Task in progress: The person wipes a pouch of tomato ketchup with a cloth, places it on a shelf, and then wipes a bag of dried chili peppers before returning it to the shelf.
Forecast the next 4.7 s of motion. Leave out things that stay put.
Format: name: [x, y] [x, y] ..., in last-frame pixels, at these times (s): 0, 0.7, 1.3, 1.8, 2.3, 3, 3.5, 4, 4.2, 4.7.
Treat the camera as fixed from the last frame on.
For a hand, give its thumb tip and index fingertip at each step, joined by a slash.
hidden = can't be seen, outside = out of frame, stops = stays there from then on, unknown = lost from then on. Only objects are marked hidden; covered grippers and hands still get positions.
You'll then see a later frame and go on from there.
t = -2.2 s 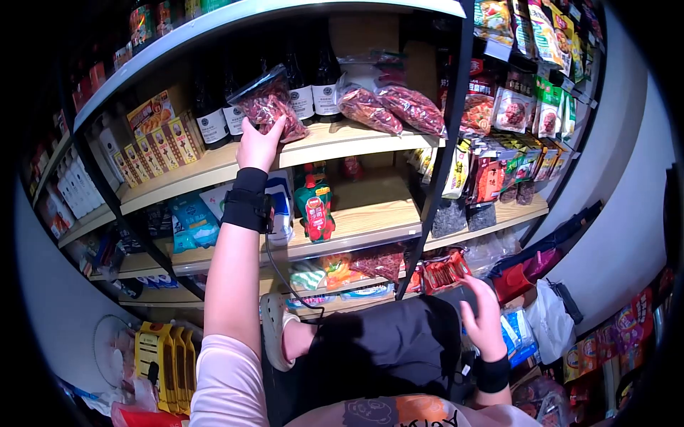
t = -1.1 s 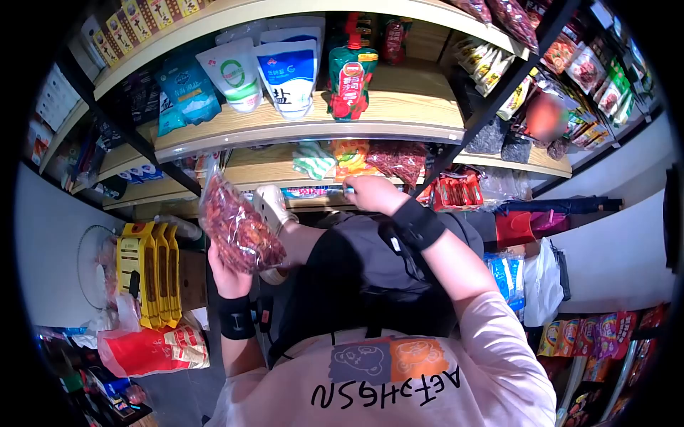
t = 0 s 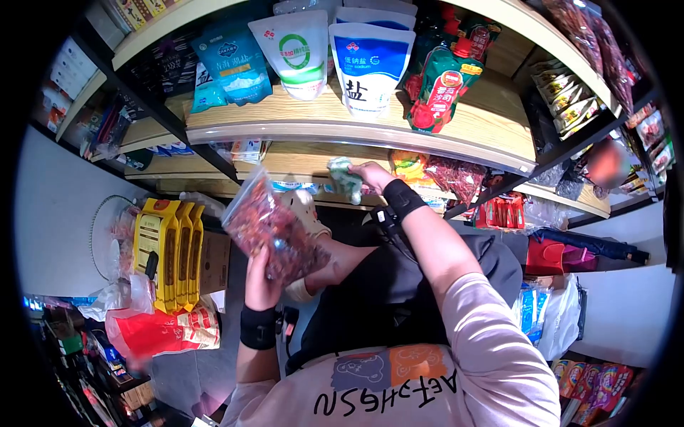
clear bag of dried chilies: [273, 233] [398, 210] [398, 214] [397, 242] [314, 213] [389, 237] [343, 219] [407, 236] [406, 225] [532, 156]
green and white striped cloth: [345, 178] [452, 178] [462, 173] [452, 225] [417, 232] [433, 200] [397, 269] [399, 200] [399, 173] [458, 177]
left hand: [257, 247]/[270, 228] [395, 210]/[397, 211] [398, 233]/[400, 211] [367, 240]/[371, 207] [290, 230]/[315, 205] [356, 233]/[375, 213] [305, 232]/[343, 206] [383, 225]/[392, 215] [391, 221]/[385, 201] [444, 163]/[447, 157]
right hand: [348, 166]/[348, 176] [463, 185]/[469, 172] [471, 184]/[479, 166] [443, 250]/[440, 207] [442, 235]/[443, 207] [434, 211]/[429, 191] [414, 252]/[396, 238] [440, 211]/[411, 208] [449, 209]/[432, 192] [538, 165]/[536, 142]

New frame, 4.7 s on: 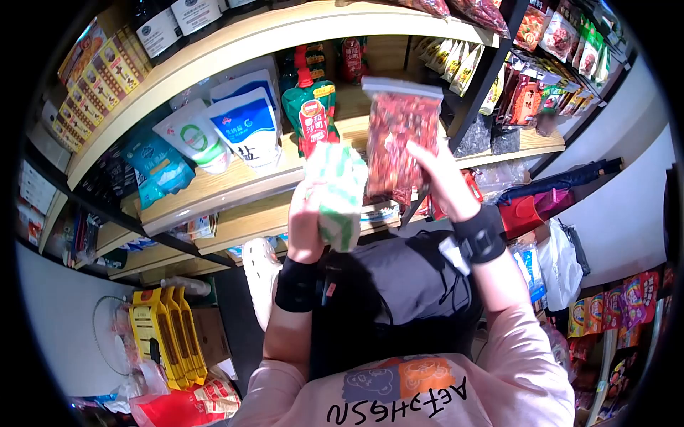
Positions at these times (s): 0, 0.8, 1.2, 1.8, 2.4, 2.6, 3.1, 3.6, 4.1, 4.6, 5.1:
clear bag of dried chilies: [401, 139] [364, 75] [360, 80] stops
green and white striped cloth: [338, 192] [347, 230] [345, 233] [291, 268] [354, 304] [376, 295] [350, 312] [342, 333] [315, 289] [365, 298] [390, 320]
clear bag of dried chilies: [479, 14] [479, 14] [479, 14] outside [385, 282] [376, 318] [401, 265] [364, 291] [361, 311] [386, 307] [407, 274]
left hand: [320, 186]/[325, 179] [330, 216]/[340, 215] [327, 217]/[336, 213] [270, 263]/[297, 242] [314, 318]/[314, 297] [360, 314]/[376, 293] [350, 337]/[352, 304] [334, 325]/[334, 294] [329, 322]/[313, 293] [330, 329]/[331, 310] [377, 348]/[388, 327]
right hand: [410, 144]/[409, 122] [361, 72]/[376, 58] [426, 53]/[409, 33] outside [397, 302]/[394, 269] [382, 311]/[379, 276] [425, 291]/[417, 260] [401, 299]/[405, 256] [365, 346]/[390, 278] [414, 321]/[380, 297] [440, 286]/[414, 281]

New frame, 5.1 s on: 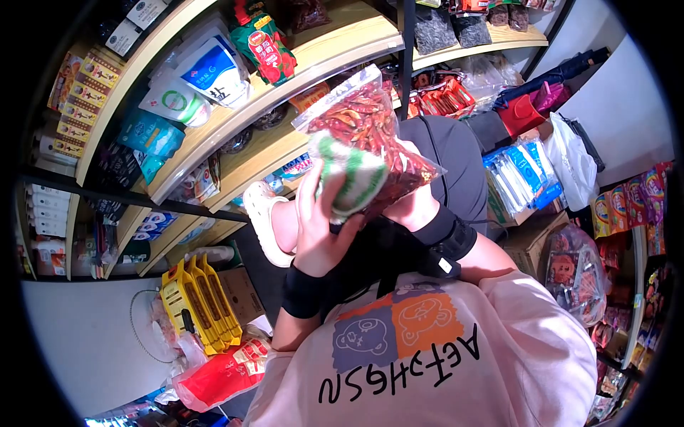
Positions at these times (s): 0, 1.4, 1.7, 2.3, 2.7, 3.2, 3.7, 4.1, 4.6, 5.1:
clear bag of dried chilies: [308, 14] [308, 14] [308, 14] [308, 14] [308, 14] [308, 14] [308, 14] [308, 14] [308, 14] outside
green and white striped cloth: [349, 174] [305, 157] [343, 175] [351, 185] [319, 183] hidden hidden hidden hidden hidden
clear bag of dried chilies: [369, 139] [351, 180] [335, 198] [360, 135] [376, 136] [337, 187] [332, 159] [325, 141] [290, 133] [270, 126]
left hand: [350, 215]/[344, 176] [303, 197]/[284, 168] [316, 211]/[323, 186] [324, 224]/[347, 195] [287, 216]/[296, 184] [341, 228]/[338, 185] [331, 187]/[324, 170] [317, 166]/[308, 143] [282, 157]/[282, 145] [270, 150]/[264, 134]
right hand: [400, 137]/[367, 134] [359, 153]/[331, 152] [351, 166]/[333, 155] [384, 138]/[363, 129] [400, 130]/[388, 102] [364, 206]/[346, 155] [350, 191]/[351, 121] [363, 141]/[362, 95] [304, 24]/[303, 23] [304, 20]/[306, 19]

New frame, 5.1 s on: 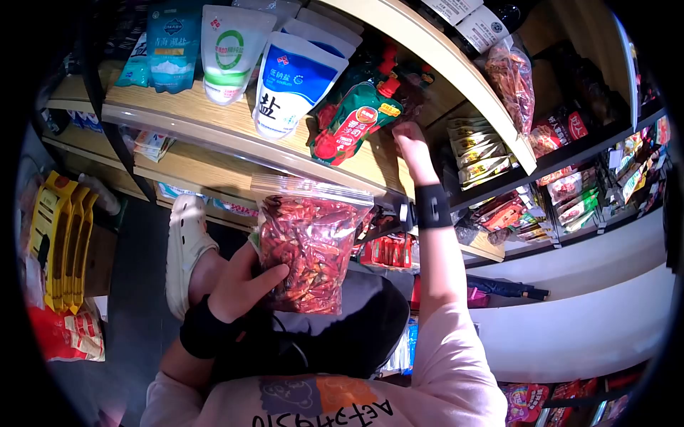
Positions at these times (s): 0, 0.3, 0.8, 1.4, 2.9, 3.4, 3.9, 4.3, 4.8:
green and white striped cloth: hidden [293, 236] [327, 238] [306, 243] [242, 220] [232, 208] [256, 255] [363, 348] [348, 358]
clear bag of dried chilies: [310, 248] [342, 240] [423, 172] [402, 130] stops
clear bag of dried chilies: [358, 214] [358, 214] [358, 214] [358, 214] [344, 208] [369, 227] [379, 286] [331, 355] [393, 315]
left hand: [285, 267]/[284, 231] [326, 263]/[320, 233] [316, 240]/[326, 214] [293, 246]/[303, 221] [182, 224]/[225, 203] [198, 238]/[222, 210] [258, 298]/[255, 268] [315, 357]/[369, 342] [312, 371]/[344, 355]
right hand: [395, 129]/[396, 128] [377, 250]/[369, 208] [445, 174]/[442, 158] [411, 119]/[435, 116] [343, 211]/[375, 208] [380, 215]/[369, 213] [413, 296]/[383, 291] [393, 331]/[359, 311] [422, 332]/[403, 311]

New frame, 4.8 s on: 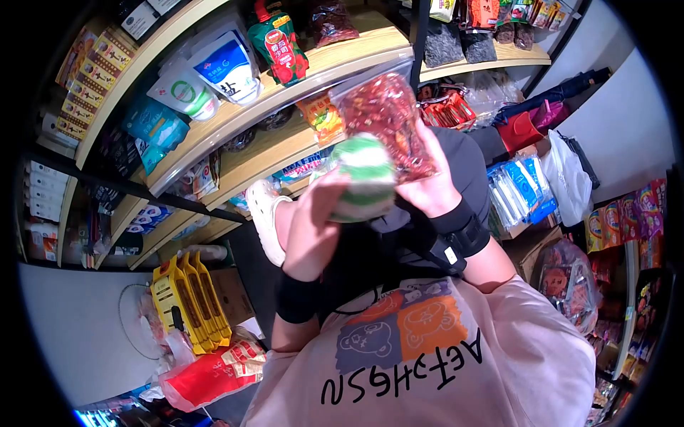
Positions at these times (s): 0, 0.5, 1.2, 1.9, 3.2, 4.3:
green and white striped cloth: [361, 178] [303, 171] [300, 174] [337, 174] [347, 161] [388, 194]
clear bag of dried chilies: [385, 123] [349, 140] [353, 170] [380, 142] [394, 146] [398, 139]
left hand: [341, 210]/[348, 174] [311, 194]/[310, 167] [317, 199]/[323, 168] [338, 205]/[334, 177] [310, 205]/[320, 162] [365, 230]/[395, 209]
right hand: [422, 118]/[385, 111] [387, 143]/[360, 119] [392, 141]/[375, 115] [387, 152]/[399, 98] [407, 123]/[368, 122] [409, 156]/[383, 148]

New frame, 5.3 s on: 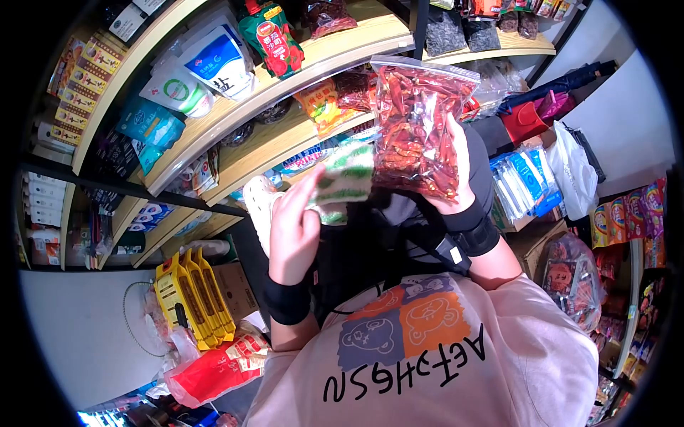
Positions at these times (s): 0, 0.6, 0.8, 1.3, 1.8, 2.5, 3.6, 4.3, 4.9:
green and white striped cloth: [344, 179] [336, 166] [343, 162] [284, 136] [294, 126] [291, 133] [257, 161] [243, 140] [356, 146]
clear bag of dried chilies: [419, 128] [385, 138] [384, 136] [374, 30] outside outside hidden hidden hidden
clear bag of dried chilies: hidden hidden hidden outside outside outside outside [389, 125] [379, 185]
left hand: [311, 211]/[324, 169] [328, 203]/[324, 151] [335, 199]/[324, 153] [272, 161]/[268, 131] [283, 150]/[281, 120] [279, 155]/[279, 129] [233, 191]/[244, 148] [255, 181]/[236, 158] [337, 179]/[361, 147]
right hand: [450, 112]/[410, 101] [410, 124]/[382, 116] [392, 131]/[385, 106] [378, 33]/[375, 14] outside outside outside [413, 138]/[390, 133] [384, 163]/[368, 150]

